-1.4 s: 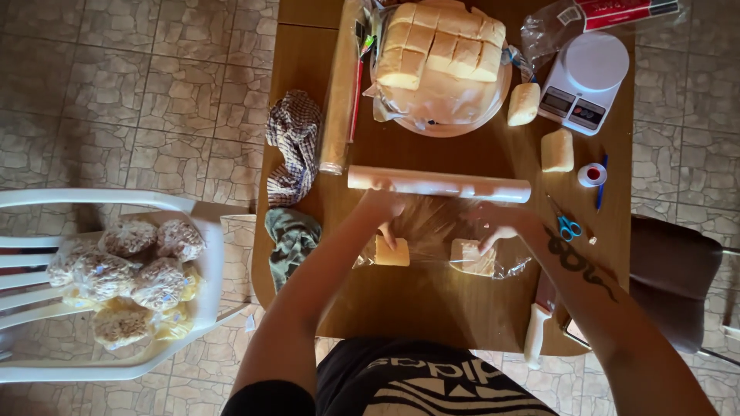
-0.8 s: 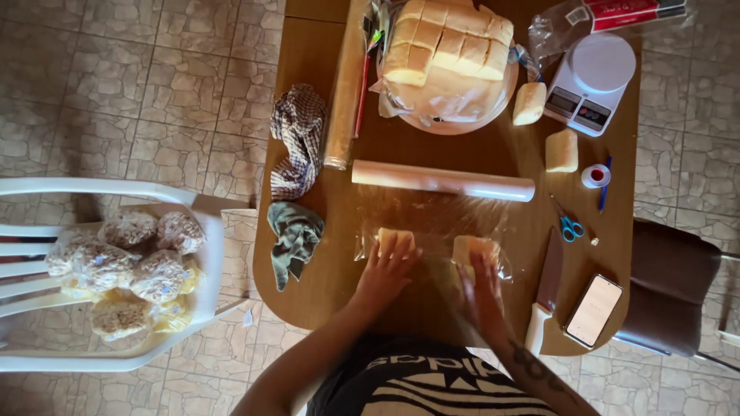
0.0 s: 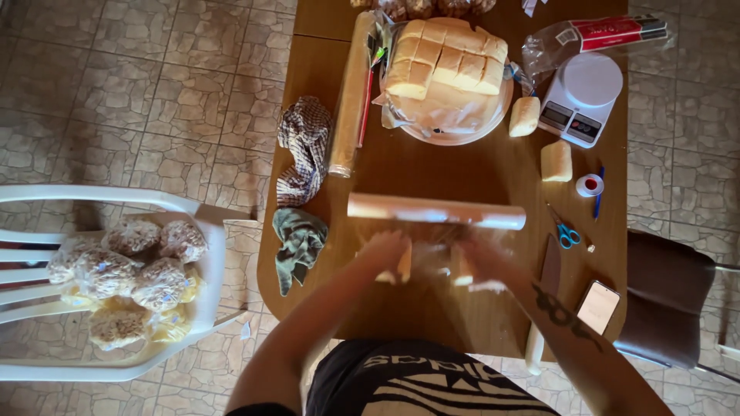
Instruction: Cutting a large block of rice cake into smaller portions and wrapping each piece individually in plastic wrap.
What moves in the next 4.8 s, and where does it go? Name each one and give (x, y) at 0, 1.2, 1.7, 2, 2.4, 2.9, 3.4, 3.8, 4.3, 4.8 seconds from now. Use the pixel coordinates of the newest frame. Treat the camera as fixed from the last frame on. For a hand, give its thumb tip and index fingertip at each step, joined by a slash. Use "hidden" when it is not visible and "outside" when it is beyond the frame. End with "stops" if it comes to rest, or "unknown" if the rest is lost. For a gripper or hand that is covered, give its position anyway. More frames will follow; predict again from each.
white roll of plastic wrap: (436, 211) (426, 256) (435, 261) (435, 261) (437, 259) (431, 232) stops
yellowish rice cake piece: (395, 261) (387, 306) stops
pale rice cake piece: (468, 265) (469, 305) stops
green cloth: (299, 244) (298, 239) (326, 240) (318, 232) (300, 226) stops
white-handled kitchen knife: (545, 298) (545, 298) (545, 298) (545, 298) (545, 298) (548, 296) (478, 302) (396, 273) (603, 297) (528, 313)
left hand: (397, 284)/(405, 244) (336, 241)/(318, 233) (324, 255)/(324, 249) (313, 241)/(312, 237) (385, 267)/(387, 235) (409, 228)/(411, 204) (366, 278)/(360, 239) (365, 284)/(355, 234) (365, 284)/(356, 234) (363, 291)/(359, 258)
right hand: (471, 281)/(456, 249) (493, 271)/(494, 259) (320, 229)/(329, 228) (307, 218)/(324, 221) (548, 262)/(551, 269) (525, 331)/(549, 320) (492, 313)/(483, 296) (425, 279)/(421, 276) (614, 311)/(608, 305) (523, 352)/(534, 326)

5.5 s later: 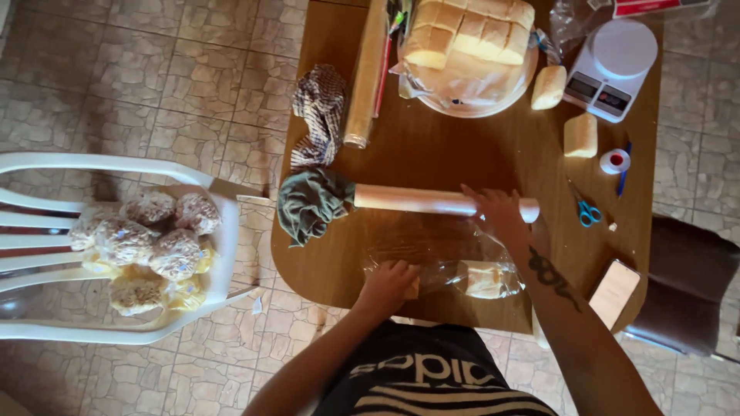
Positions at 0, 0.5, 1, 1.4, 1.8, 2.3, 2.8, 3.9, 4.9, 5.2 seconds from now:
white roll of plastic wrap: (446, 202) (459, 165) stops
yellowish rice cake piece: (405, 284) (403, 283) (402, 283) (400, 252) (404, 251) (403, 249) (403, 254) (401, 254) (395, 252) (391, 254)
pale rice cake piece: (483, 280) (483, 280) (484, 280) (479, 248) (473, 243) stops
white-handled kitchen knife: (538, 312) (538, 312) (538, 312) (538, 312) (542, 268) (524, 295) (443, 268) (433, 255) (431, 246) (432, 266)
left hand: (405, 292)/(413, 271) (405, 284)/(417, 268) (400, 298)/(406, 269) (398, 250)/(399, 234) (416, 275)/(416, 227) (416, 277)/(412, 233) (414, 277)/(407, 232) (416, 257)/(412, 233) (423, 247)/(417, 229) (416, 249)/(416, 231)
right hand: (468, 220)/(466, 189) (479, 183)/(482, 149) (478, 289)/(464, 266) (470, 243)/(469, 228) (525, 296)/(545, 280) (505, 324)/(525, 317) (445, 304)/(451, 312) (433, 291)/(442, 298) (431, 287)/(442, 290) (435, 307)/(445, 315)

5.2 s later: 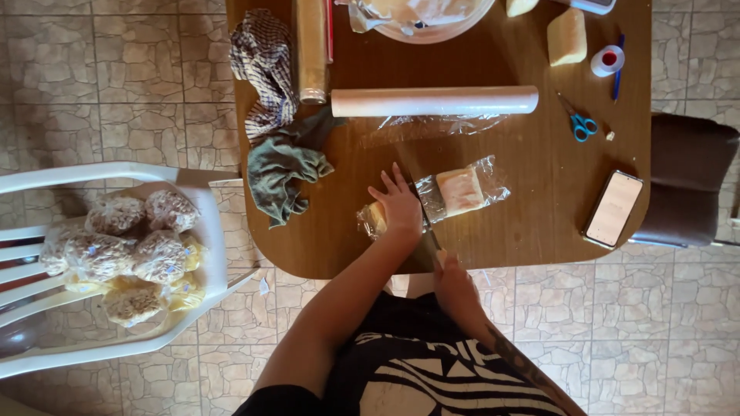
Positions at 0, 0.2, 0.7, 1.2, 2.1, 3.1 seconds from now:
yellowish rice cake piece: (379, 217) (379, 217) (382, 220) (394, 216) (429, 262) (429, 254)
white-handled kitchen knife: (424, 222) (438, 245) (509, 314) (541, 217) (531, 229) (531, 229)
left hand: (405, 207)/(402, 188) (406, 210)/(401, 188) (419, 235)/(410, 179) (408, 244)/(383, 198) (420, 242)/(433, 228) (417, 227)/(427, 225)
right hand: (435, 262)/(447, 267) (449, 286)/(461, 287) (509, 347)/(515, 339) (517, 260)/(545, 247) (449, 240)/(437, 226) (452, 254)/(430, 227)

